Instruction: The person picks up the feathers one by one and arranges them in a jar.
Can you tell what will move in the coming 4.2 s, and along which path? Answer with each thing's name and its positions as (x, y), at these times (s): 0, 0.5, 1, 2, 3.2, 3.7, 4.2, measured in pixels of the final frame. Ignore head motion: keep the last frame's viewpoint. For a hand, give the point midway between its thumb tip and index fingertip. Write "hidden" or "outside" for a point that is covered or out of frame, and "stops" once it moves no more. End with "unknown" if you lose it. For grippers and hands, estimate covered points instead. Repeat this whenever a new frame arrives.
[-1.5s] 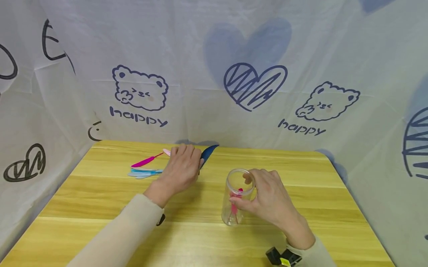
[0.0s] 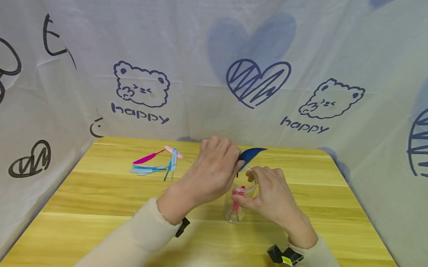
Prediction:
dark blue feather: (248, 156) (252, 165) (249, 166) (233, 200) stops
left hand: (235, 160) (235, 165) (234, 167) (233, 169) (203, 156) (196, 157) (183, 160)
right hand: (237, 186) (237, 186) (237, 185) (237, 186) (237, 178) stops

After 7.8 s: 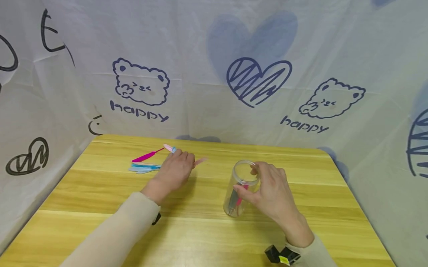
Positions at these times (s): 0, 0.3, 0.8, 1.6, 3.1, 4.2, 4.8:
pale pink feather: (199, 162) (201, 160) (201, 160) (206, 151) (253, 154) (238, 203) (238, 203)
left hand: (192, 164) (194, 163) (193, 162) (199, 157) (242, 158) (237, 166) (193, 169)

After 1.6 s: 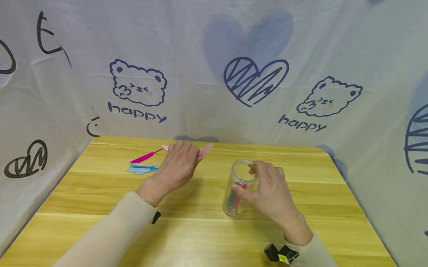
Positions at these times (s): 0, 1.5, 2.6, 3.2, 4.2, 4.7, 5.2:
pale pink feather: (204, 151) (251, 153) (236, 203) stops
pale blue feather: (171, 158) (171, 158) (171, 158) (171, 158) (171, 158) (181, 170) (181, 170)
left hand: (198, 157) (239, 157) (235, 166) (191, 169) (175, 178) (177, 180) (176, 183)

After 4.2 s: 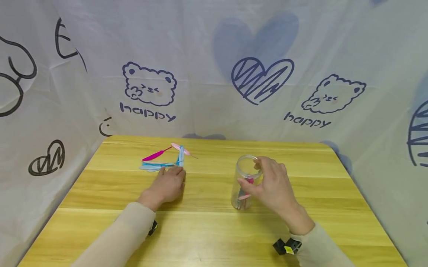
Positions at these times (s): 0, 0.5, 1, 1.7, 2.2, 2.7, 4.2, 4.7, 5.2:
pale blue feather: (181, 156) (192, 166) (192, 166) (192, 166) (192, 166) (199, 169) (205, 168) (216, 158) (234, 153)
left hand: (185, 175) (186, 176) (186, 179) (186, 177) (185, 174) (191, 174) (194, 165) (205, 159) (220, 155)

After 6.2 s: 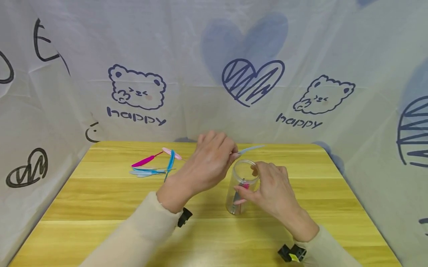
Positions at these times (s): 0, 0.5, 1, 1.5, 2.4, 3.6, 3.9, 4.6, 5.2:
pale blue feather: (249, 149) (263, 150) (264, 159) (254, 160) (238, 197) stops
bright blue feather: (171, 161) (171, 161) (171, 161) (171, 161) (171, 161) (171, 161) (179, 163) (198, 182) (200, 180)
left hand: (233, 153) (246, 155) (247, 163) (240, 165) (226, 158) (175, 184) (180, 187) (184, 192) (191, 182)

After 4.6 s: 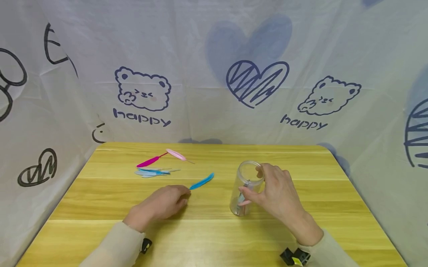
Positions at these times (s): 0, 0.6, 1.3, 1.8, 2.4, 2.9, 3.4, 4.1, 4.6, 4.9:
bright blue feather: (202, 182) (204, 181) (207, 187) (206, 186) (211, 170) (212, 165) (223, 161) (249, 152) (273, 152) (270, 151)
left hand: (188, 192) (195, 182) (195, 182) (194, 181) (200, 171) (201, 168) (210, 165) (234, 156) (255, 157) (254, 158)

